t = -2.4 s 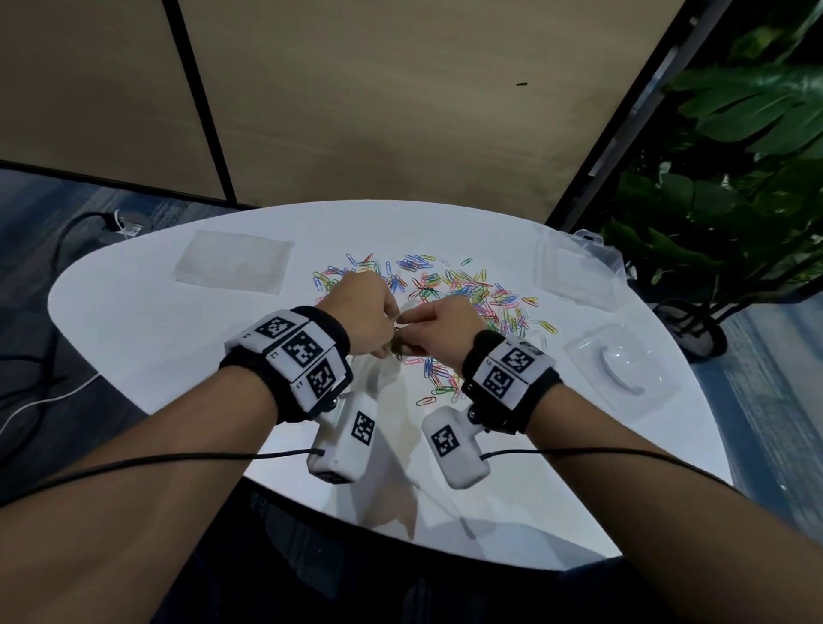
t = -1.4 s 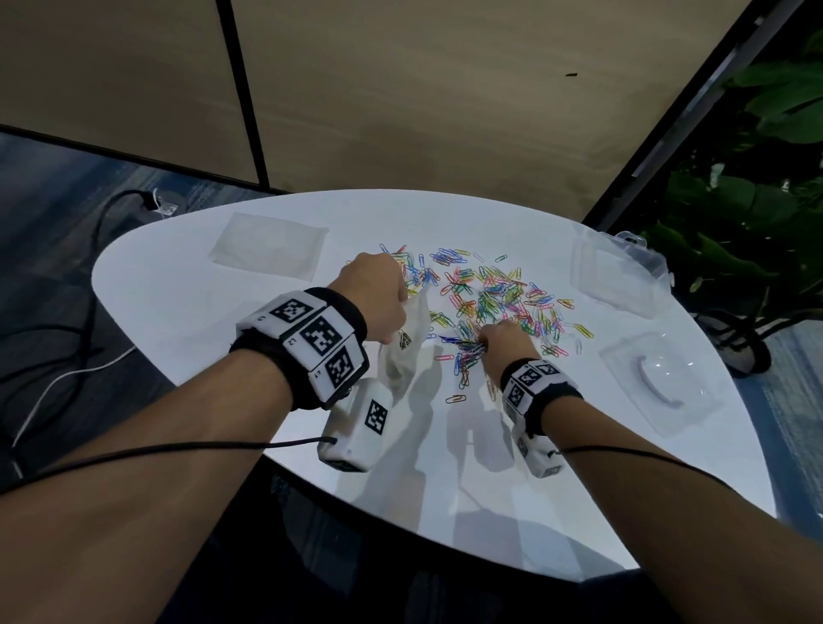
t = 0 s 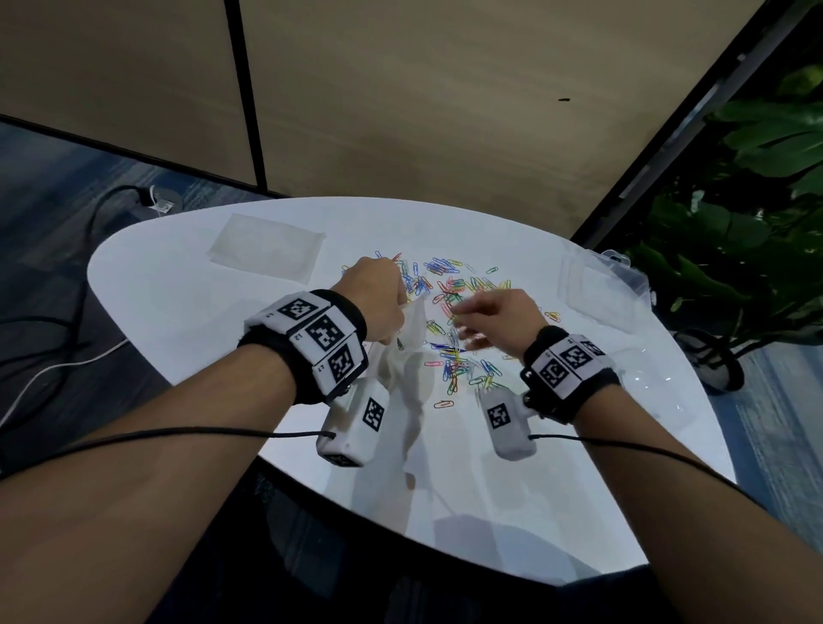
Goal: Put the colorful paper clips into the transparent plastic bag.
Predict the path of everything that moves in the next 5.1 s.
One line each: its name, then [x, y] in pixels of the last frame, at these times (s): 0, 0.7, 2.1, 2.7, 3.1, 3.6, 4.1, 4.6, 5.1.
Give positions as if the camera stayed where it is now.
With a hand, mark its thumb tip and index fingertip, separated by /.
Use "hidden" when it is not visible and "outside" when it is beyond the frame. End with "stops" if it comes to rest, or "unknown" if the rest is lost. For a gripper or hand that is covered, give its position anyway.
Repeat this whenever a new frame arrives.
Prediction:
transparent plastic bag: [406, 345] [396, 344] [400, 366] [394, 365] [391, 344] [381, 345] [381, 345] [386, 344] [377, 359]
colorful paper clips: [453, 309] [453, 309] [453, 309] [453, 309] [453, 309] [453, 309] [453, 309] [447, 285] [370, 311]
left hand: [385, 308]/[398, 311] [378, 305]/[396, 307] [396, 320]/[417, 326] [389, 320]/[407, 325] [367, 302]/[386, 303] [352, 301]/[371, 300] [354, 302]/[374, 302] [358, 309]/[379, 308] [364, 307]/[384, 307]
right hand: [460, 323]/[451, 313] [448, 367]/[447, 338] [416, 343]/[410, 338] [419, 342]/[400, 336] [473, 431]/[507, 378] [437, 349]/[464, 326] [440, 337]/[437, 337] [452, 290]/[449, 291] [388, 325]/[377, 326]

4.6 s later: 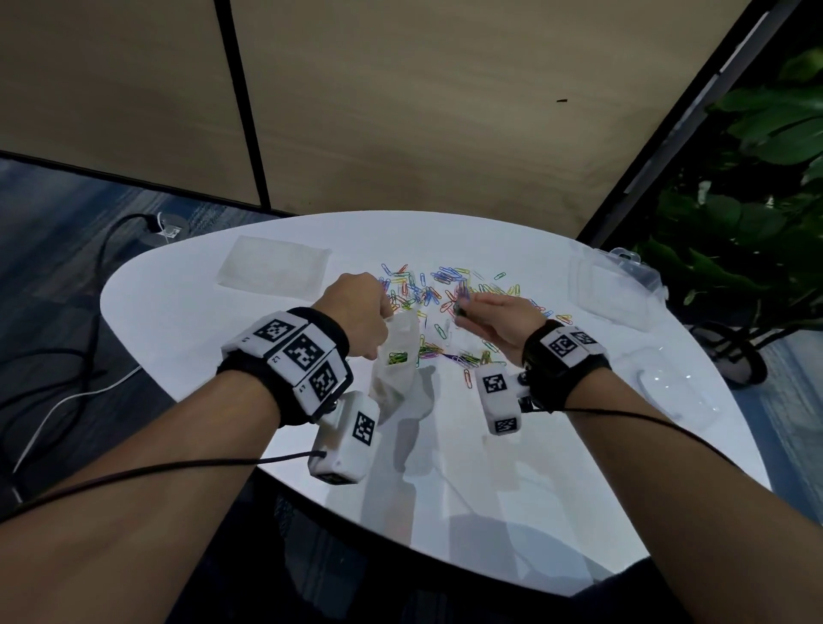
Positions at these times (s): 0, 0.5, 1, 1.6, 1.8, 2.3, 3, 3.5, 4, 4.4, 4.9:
transparent plastic bag: [399, 359] [391, 375] [372, 348] [315, 336] [322, 337] [338, 346] [343, 350] [315, 353] [298, 344] [302, 344] [318, 343]
colorful paper clips: [460, 302] [389, 336] [434, 314] [434, 314] [434, 314] [375, 300] [464, 314] [464, 314] [464, 314] [464, 314] [372, 286]
left hand: [368, 325]/[390, 323] [375, 323]/[394, 322] [339, 310]/[359, 311] [283, 310]/[311, 308] [294, 314]/[321, 314] [310, 317]/[333, 316] [312, 315]/[335, 315] [279, 315]/[303, 314] [267, 306]/[294, 305] [270, 307]/[299, 306] [287, 308]/[311, 305]
right hand: [461, 300]/[458, 301] [399, 340]/[389, 342] [452, 331]/[452, 323] [410, 362]/[401, 340] [419, 353]/[412, 353] [384, 295]/[380, 296] [406, 319]/[389, 310] [388, 382]/[405, 353] [349, 358]/[347, 328] [392, 340]/[380, 339] [367, 281]/[366, 273]

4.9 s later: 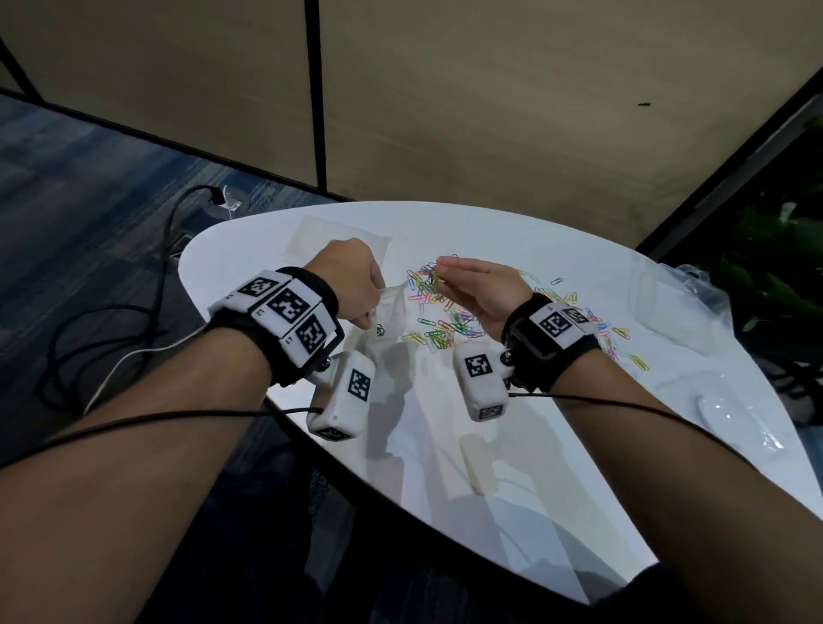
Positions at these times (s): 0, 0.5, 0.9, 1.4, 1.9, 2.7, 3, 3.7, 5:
transparent plastic bag: [387, 328] [377, 344] [370, 320] [377, 323] [399, 324] [424, 356] [422, 355] [417, 337] [414, 353]
colorful paper clips: [440, 278] [530, 315] [530, 315] [530, 315] [506, 307] [444, 331] [540, 313] [540, 313] [429, 323]
left hand: [362, 291]/[383, 290] [374, 295]/[391, 300] [345, 285]/[358, 287] [348, 292]/[370, 291] [377, 301]/[393, 301] [424, 310]/[441, 322] [419, 311]/[436, 318] [397, 305]/[404, 300] [416, 315]/[430, 310]
right hand: [439, 273]/[438, 265] [400, 320]/[383, 308] [425, 371]/[399, 336] [475, 353]/[465, 340] [508, 302]/[507, 296] [433, 328]/[429, 327] [434, 334]/[424, 326] [477, 346]/[463, 314] [431, 322]/[424, 320]

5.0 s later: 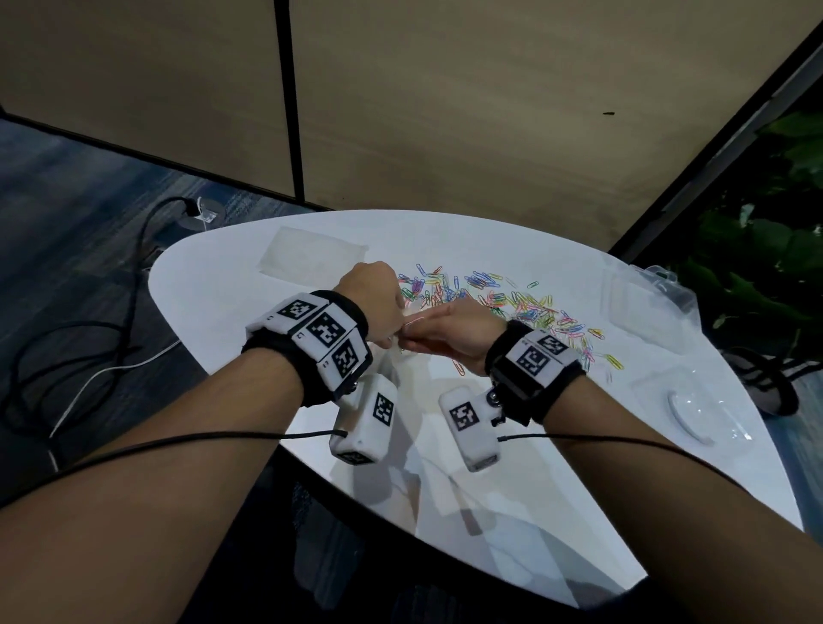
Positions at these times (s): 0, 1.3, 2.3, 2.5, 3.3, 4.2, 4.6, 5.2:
transparent plastic bag: [390, 362] [422, 345] [476, 372] [479, 372] [469, 344] [466, 344] [457, 363] [461, 348]
colorful paper clips: [404, 331] [515, 312] [482, 327] [537, 314] [537, 314] [521, 293] [532, 299] [532, 299]
left hand: [390, 323]/[404, 318] [408, 316]/[424, 313] [480, 318]/[493, 322] [490, 321]/[506, 328] [447, 308]/[465, 304] [443, 310]/[460, 306] [453, 320]/[469, 321] [446, 308]/[459, 308]
right hand: [406, 330]/[400, 328] [532, 360]/[527, 346] [500, 336]/[496, 317] [495, 341]/[488, 334] [530, 371]/[560, 338] [515, 282]/[512, 280] [475, 319]/[461, 327] [481, 304]/[473, 300]

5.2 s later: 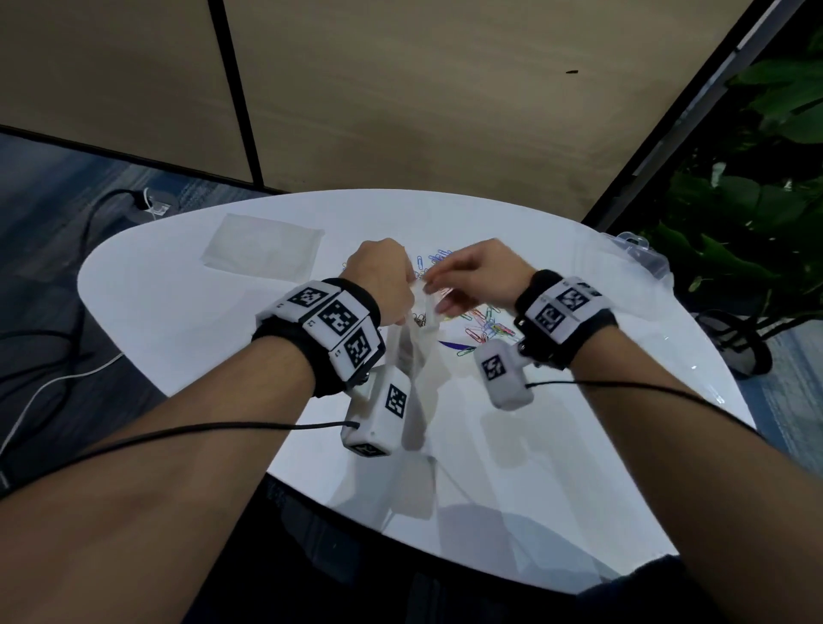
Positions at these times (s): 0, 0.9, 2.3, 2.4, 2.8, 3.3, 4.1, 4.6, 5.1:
transparent plastic bag: [417, 333] [418, 334] [422, 333] [417, 332] [409, 332] [414, 334] [409, 349] [409, 325] [395, 323]
colorful paper clips: [478, 322] [478, 322] [478, 322] [478, 322] [478, 322] [478, 322] [417, 311] [461, 291] [462, 292]
left hand: [397, 292]/[412, 290] [399, 302]/[412, 304] [396, 296]/[413, 296] [391, 298]/[408, 298] [379, 294]/[400, 292] [385, 310]/[400, 295] [398, 312]/[414, 306] [382, 289]/[401, 287] [369, 290]/[393, 288]
right hand: [435, 285]/[426, 281] [493, 292]/[492, 289] [466, 303]/[442, 298] [498, 317]/[490, 301] [486, 355]/[506, 316] [491, 327]/[482, 331] [417, 322]/[415, 311] [478, 335]/[486, 315] [459, 311]/[476, 282]

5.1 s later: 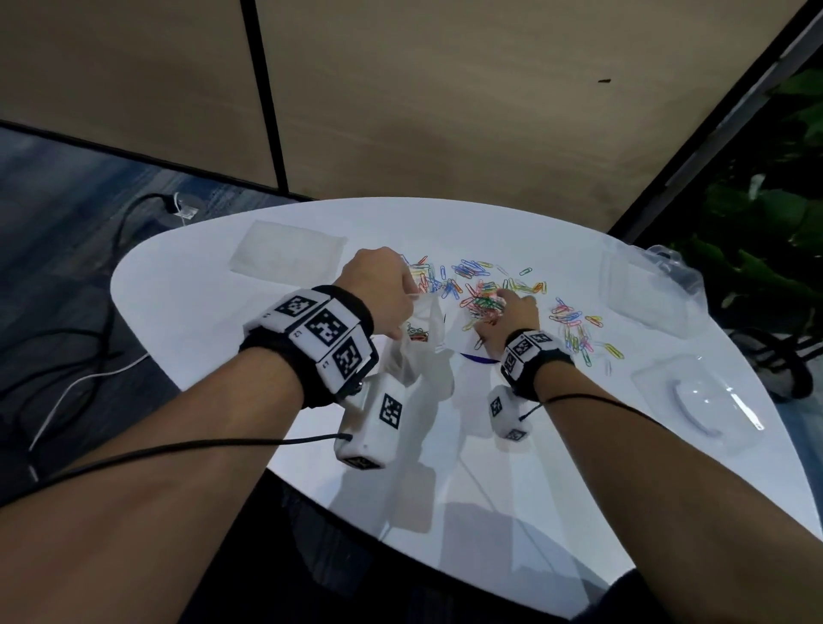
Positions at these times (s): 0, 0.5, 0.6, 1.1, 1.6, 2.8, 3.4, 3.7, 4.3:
transparent plastic bag: [419, 336] [425, 338] [424, 337] [429, 352] [431, 354] [444, 339] [428, 350] [421, 352] [430, 335]
colorful paper clips: [485, 304] [476, 320] [478, 321] [442, 318] [491, 275] [547, 328] [440, 308] [485, 285] [485, 285]
left hand: [394, 302]/[419, 301] [403, 304]/[427, 302] [400, 303]/[426, 301] [422, 316]/[438, 306] [426, 305]/[444, 302] [425, 310]/[444, 302] [423, 306]/[434, 308] [417, 302]/[435, 309] [407, 300]/[424, 300]
right hand: [482, 323]/[500, 294] [480, 316]/[478, 318] [485, 313]/[486, 314] [449, 303]/[438, 303] [467, 318]/[441, 313] [547, 323]/[549, 326] [434, 307]/[438, 306] [441, 320]/[426, 320] [572, 338]/[576, 314]

